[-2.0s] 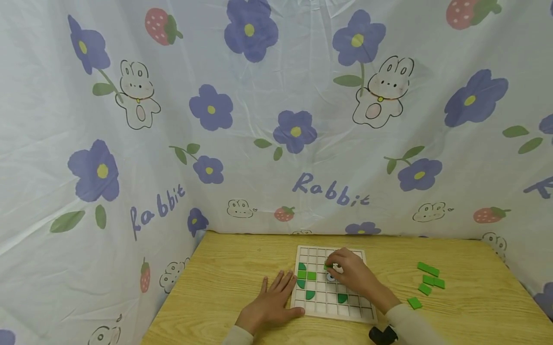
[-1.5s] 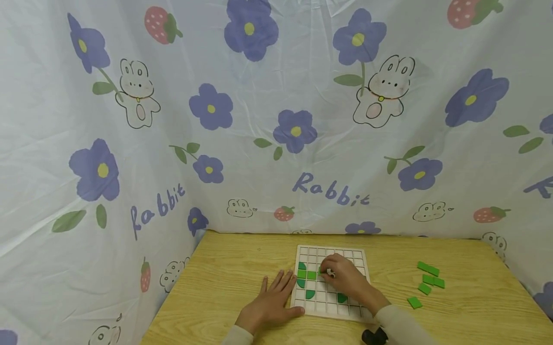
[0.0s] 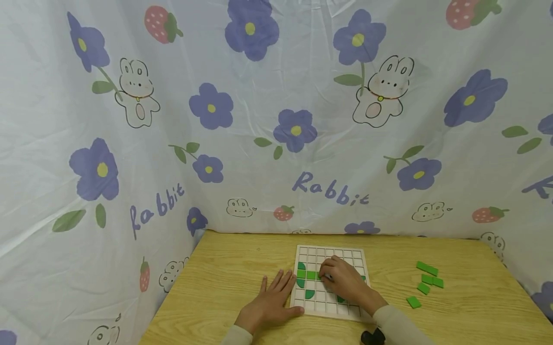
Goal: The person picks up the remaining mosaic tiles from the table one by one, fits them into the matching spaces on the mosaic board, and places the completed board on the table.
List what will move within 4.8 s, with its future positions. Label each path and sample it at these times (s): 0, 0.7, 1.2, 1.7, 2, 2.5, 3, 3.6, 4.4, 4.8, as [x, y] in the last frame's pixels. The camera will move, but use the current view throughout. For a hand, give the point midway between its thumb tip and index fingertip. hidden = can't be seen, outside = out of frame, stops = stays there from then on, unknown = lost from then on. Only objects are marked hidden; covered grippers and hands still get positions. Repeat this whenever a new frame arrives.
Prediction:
light green square tile: [422, 265] [422, 265] [422, 265] [422, 265] [422, 265] [422, 265] [422, 264] [420, 264] [412, 260] [403, 259]
right hand: [311, 276] [330, 264] [357, 259] [382, 257] [394, 259] [407, 262] [407, 266] [407, 264] [397, 261] [388, 262]

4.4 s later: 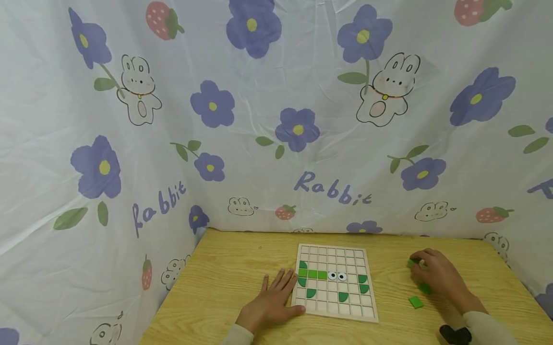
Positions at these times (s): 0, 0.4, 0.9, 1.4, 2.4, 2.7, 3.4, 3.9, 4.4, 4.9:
light green square tile: [415, 261] [405, 259] [393, 257] [379, 257] [356, 280] stops
right hand: [400, 261] [391, 261] [380, 259] [367, 258] [346, 279] [346, 281] [346, 281] [347, 279] [361, 274] [389, 275]

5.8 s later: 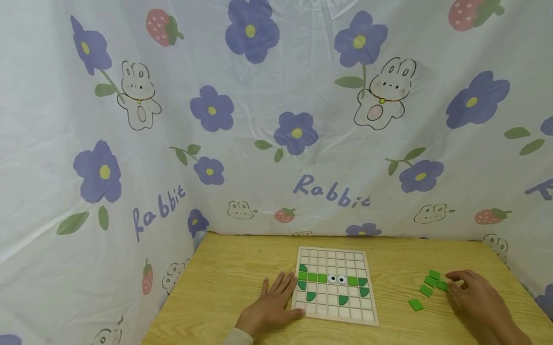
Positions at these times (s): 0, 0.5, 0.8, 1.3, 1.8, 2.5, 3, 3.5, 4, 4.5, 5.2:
light green square tile: [442, 286] [442, 286] [442, 287] [440, 288] [439, 288] [442, 287] [437, 282] [426, 277] [415, 274] [403, 269] [385, 267]
right hand: [433, 277] [432, 285] [432, 287] [429, 289] [427, 286] [425, 284] [420, 280] [411, 275] [401, 274] [390, 270] [373, 268]

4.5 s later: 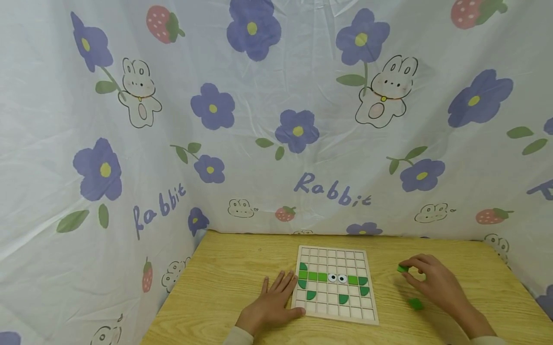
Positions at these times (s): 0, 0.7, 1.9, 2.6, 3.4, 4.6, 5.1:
light green square tile: [404, 268] [386, 266] [346, 268] [331, 265] [319, 272] [313, 283] [313, 282]
right hand: [390, 269] [374, 267] [335, 268] [321, 266] [308, 271] [303, 282] [303, 282]

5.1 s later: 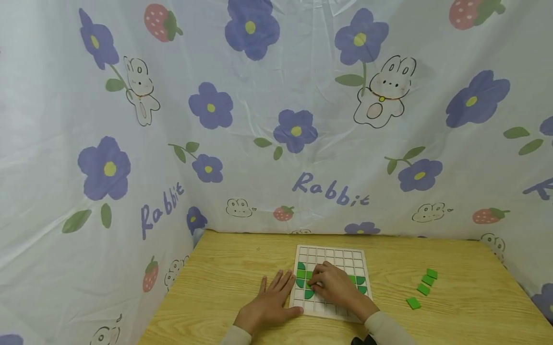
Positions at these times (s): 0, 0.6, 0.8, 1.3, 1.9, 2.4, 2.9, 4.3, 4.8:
right hand: [301, 284] [301, 284] [303, 282] [318, 276] [349, 272] [372, 275] [390, 284] [395, 302] [391, 299]

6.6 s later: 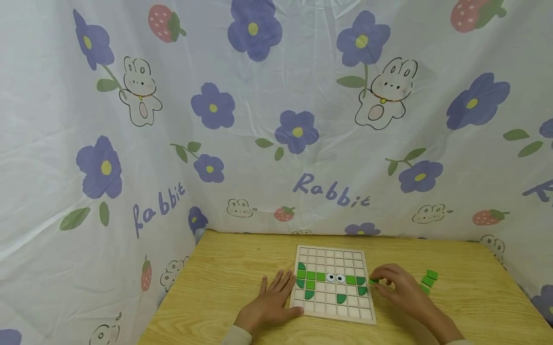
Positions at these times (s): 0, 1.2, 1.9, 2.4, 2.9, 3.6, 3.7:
light green square tile: [374, 281] [339, 276] [321, 280] [321, 285] stops
right hand: [361, 281] [329, 277] [311, 279] [310, 285] [310, 286] [314, 285] [318, 284]

